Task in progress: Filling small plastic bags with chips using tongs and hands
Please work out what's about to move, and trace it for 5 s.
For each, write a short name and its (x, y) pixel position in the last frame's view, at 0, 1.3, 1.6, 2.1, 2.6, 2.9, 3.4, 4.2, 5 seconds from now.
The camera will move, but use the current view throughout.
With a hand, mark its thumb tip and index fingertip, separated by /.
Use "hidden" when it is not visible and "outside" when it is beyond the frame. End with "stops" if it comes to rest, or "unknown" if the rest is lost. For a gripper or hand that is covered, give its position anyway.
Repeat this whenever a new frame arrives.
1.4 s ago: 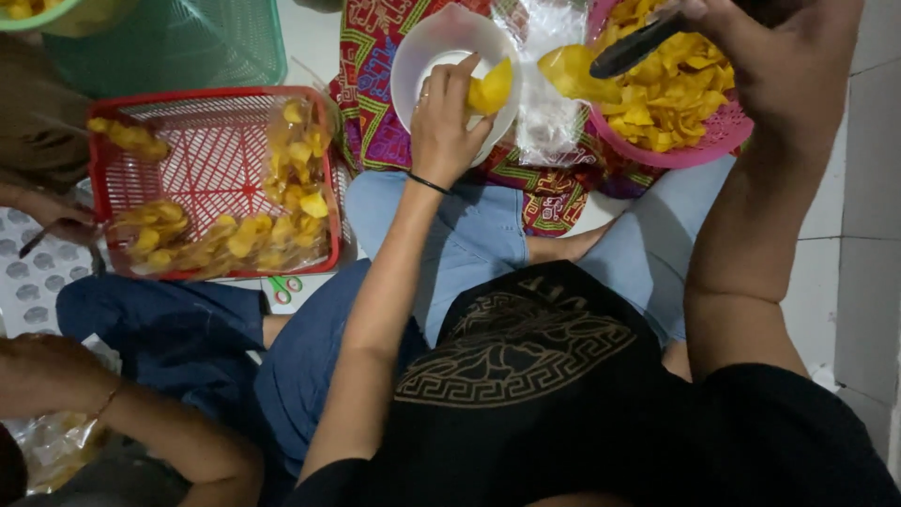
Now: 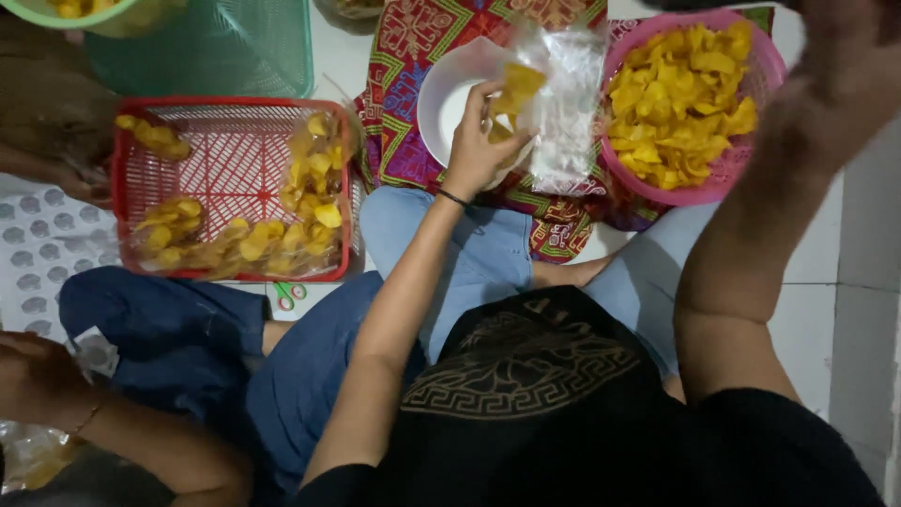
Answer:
metal tongs with black tips: hidden (813, 85) (819, 84) (823, 96) (731, 110) (705, 96) (787, 110) (770, 62) (825, 53)
small clear bag of chips: (512, 96) (491, 107) (491, 107) (491, 107) (491, 107) (491, 107) (491, 107) (522, 117) (529, 112)
yellow chip: hidden hidden hidden hidden hidden hidden hidden (640, 59) (565, 74)
left hand: (532, 131)/(500, 84) (510, 225)/(487, 178) (509, 226)/(486, 183) (504, 214)/(485, 191) (517, 249)/(497, 201) (514, 255)/(497, 212) (538, 210)/(525, 172) (526, 137)/(507, 92) (535, 140)/(509, 91)

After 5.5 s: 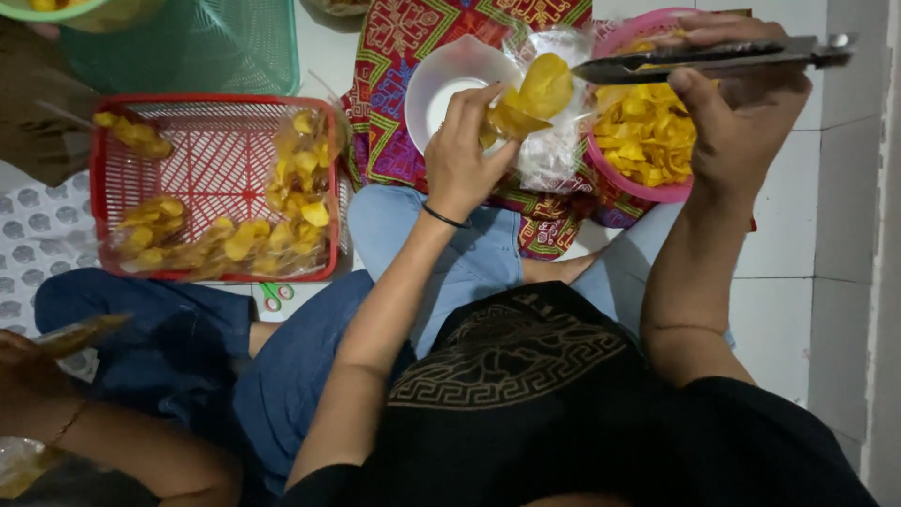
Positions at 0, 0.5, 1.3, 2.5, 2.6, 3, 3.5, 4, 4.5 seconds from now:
metal tongs with black tips: (715, 59) (688, 60) (704, 78) (763, 59) (763, 58) (780, 68) (726, 104) (693, 130) (702, 130)
small clear bag of chips: (517, 110) (518, 114) (524, 113) (450, 86) (467, 87) (473, 98) (472, 90) (469, 100) (476, 101)
left hand: (513, 140)/(496, 87) (516, 143)/(500, 90) (519, 144)/(498, 95) (483, 98)/(442, 70) (491, 99)/(443, 62) (443, 105)/(423, 77) (476, 118)/(441, 87) (473, 135)/(443, 93) (463, 130)/(453, 105)
right hand: (668, 75)/(703, 40) (654, 79)/(681, 33) (663, 93)/(694, 54) (821, 102)/(806, 49) (823, 102)/(807, 47) (820, 94)/(827, 69) (716, 108)/(782, 94) (670, 131)/(694, 126) (698, 123)/(713, 121)

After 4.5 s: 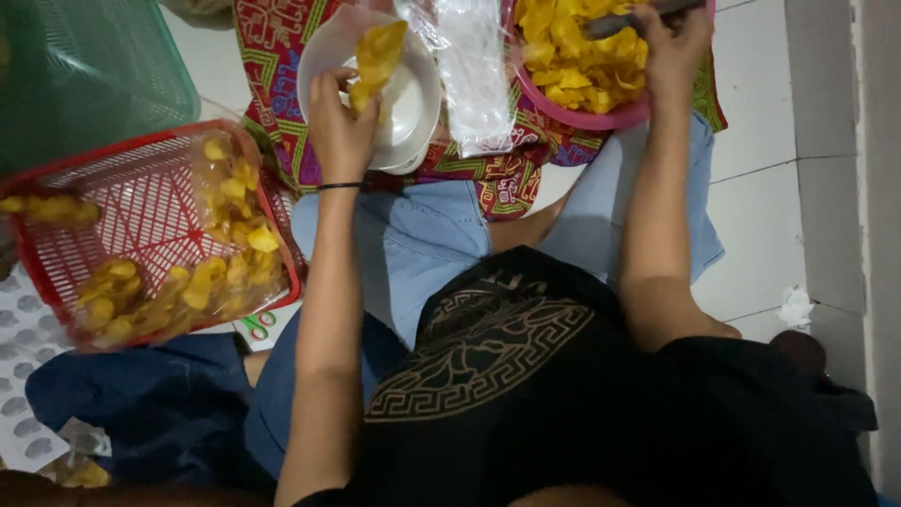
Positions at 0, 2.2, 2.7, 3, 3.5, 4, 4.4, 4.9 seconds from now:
metal tongs with black tips: (645, 17) hidden hidden hidden (336, 169) (417, 176) (523, 19) outside
small clear bag of chips: (374, 62) (139, 212) (150, 166) (186, 146) hidden hidden hidden hidden
left hand: (373, 98)/(351, 74) (162, 198)/(108, 217) (165, 171)/(133, 163) (194, 153)/(138, 154) (300, 231)/(248, 187) (412, 194)/(342, 143) (435, 200)/(410, 156) (444, 198)/(437, 169)

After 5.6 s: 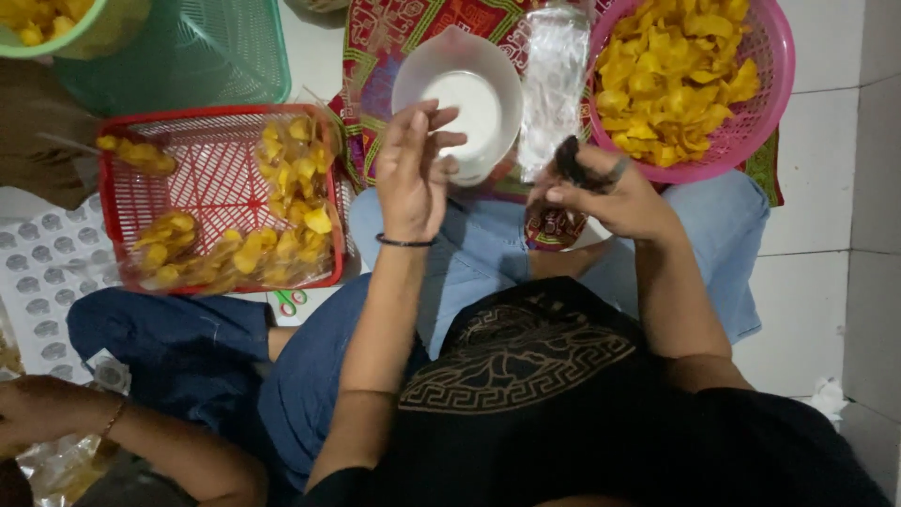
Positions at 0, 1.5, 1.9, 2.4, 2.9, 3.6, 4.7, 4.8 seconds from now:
metal tongs with black tips: (584, 168) (532, 209) (547, 201) (588, 168) (553, 173) (572, 146) (516, 172) (525, 161)
small clear plastic bag: (500, 176) (506, 232) (508, 225) (517, 185) (503, 217) (508, 165) (482, 185) (481, 182)
left hand: (412, 118)/(428, 103) (502, 237)/(503, 207) (509, 222)/(497, 238) (500, 245)/(505, 234) (507, 250)/(509, 199) (492, 173)/(494, 166) (497, 208)/(489, 207) (487, 196)/(472, 196)
right hand: (545, 204)/(550, 193) (515, 231)/(509, 212) (519, 218)/(524, 211) (541, 190)/(553, 190) (519, 193)/(530, 188) (530, 177)/(541, 175) (487, 171)/(502, 173) (504, 189)/(508, 160)

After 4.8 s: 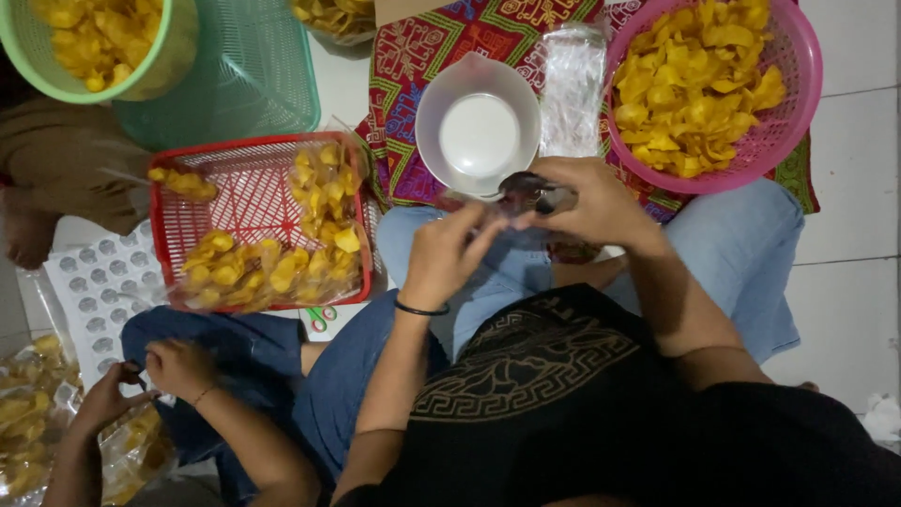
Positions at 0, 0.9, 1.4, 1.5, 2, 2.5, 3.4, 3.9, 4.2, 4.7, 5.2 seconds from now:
metal tongs with black tips: (536, 194) (586, 178) (591, 176) (592, 175) (594, 178) (601, 187) (547, 178) (577, 148) (591, 146) (608, 157) (743, 118)
small clear plastic bag: (496, 215) (499, 207) (513, 206) (516, 201) (507, 207) (488, 205) (532, 202) (543, 195) (535, 191) (546, 188) (526, 180)
left hand: (501, 228)/(488, 228) (451, 220)/(456, 221) (449, 215)/(472, 217) (449, 219)/(463, 189) (443, 217)/(456, 184) (410, 206)/(429, 193) (525, 205)/(525, 209) (557, 201)/(545, 188) (530, 183)/(514, 137) (536, 192)/(527, 171) (509, 196)/(507, 172)
right hand: (517, 221)/(521, 193) (560, 211)/(563, 197) (572, 196)/(573, 193) (577, 198)/(577, 192) (580, 198)/(584, 194) (576, 193)/(578, 197) (546, 211)/(552, 196) (560, 183)/(565, 175) (567, 179)/(575, 170) (582, 185)/(587, 172) (736, 107)/(744, 129)

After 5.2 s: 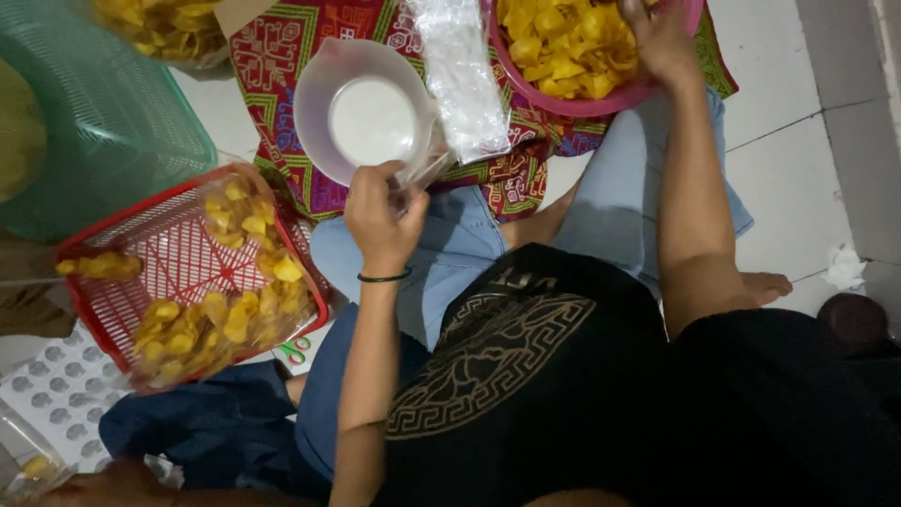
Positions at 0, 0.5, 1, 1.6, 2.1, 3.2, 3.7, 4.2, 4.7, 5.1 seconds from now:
metal tongs with black tips: (641, 11) (621, 23) (557, 101) (528, 128) (493, 144) (463, 135) (561, 36) (552, 56) (547, 46) (548, 36)
small clear plastic bag: (422, 166) (413, 165) (412, 166) (418, 185) (448, 177) (420, 182) (413, 179) (395, 178) (405, 178) (402, 181)
yellow chip: hidden hidden (488, 91) (441, 161) (453, 181) (402, 195) (398, 199) (383, 202) stops
left hand: (412, 187)/(399, 165) (401, 192)/(385, 169) (406, 193)/(387, 166) (428, 198)/(400, 169) (471, 192)/(410, 144) (433, 174)/(390, 155) (417, 189)/(398, 184) (398, 191)/(384, 189) (407, 195)/(391, 187) (405, 197)/(389, 191)
right hand: (629, 2)/(647, 22) (619, 28)/(639, 31) (560, 126)/(557, 99) (527, 161)/(520, 112) (462, 167)/(473, 146) (442, 171)/(442, 164) (527, 62)/(533, 56) (543, 80)/(575, 60) (546, 60)/(568, 51) (552, 54)/(560, 57)

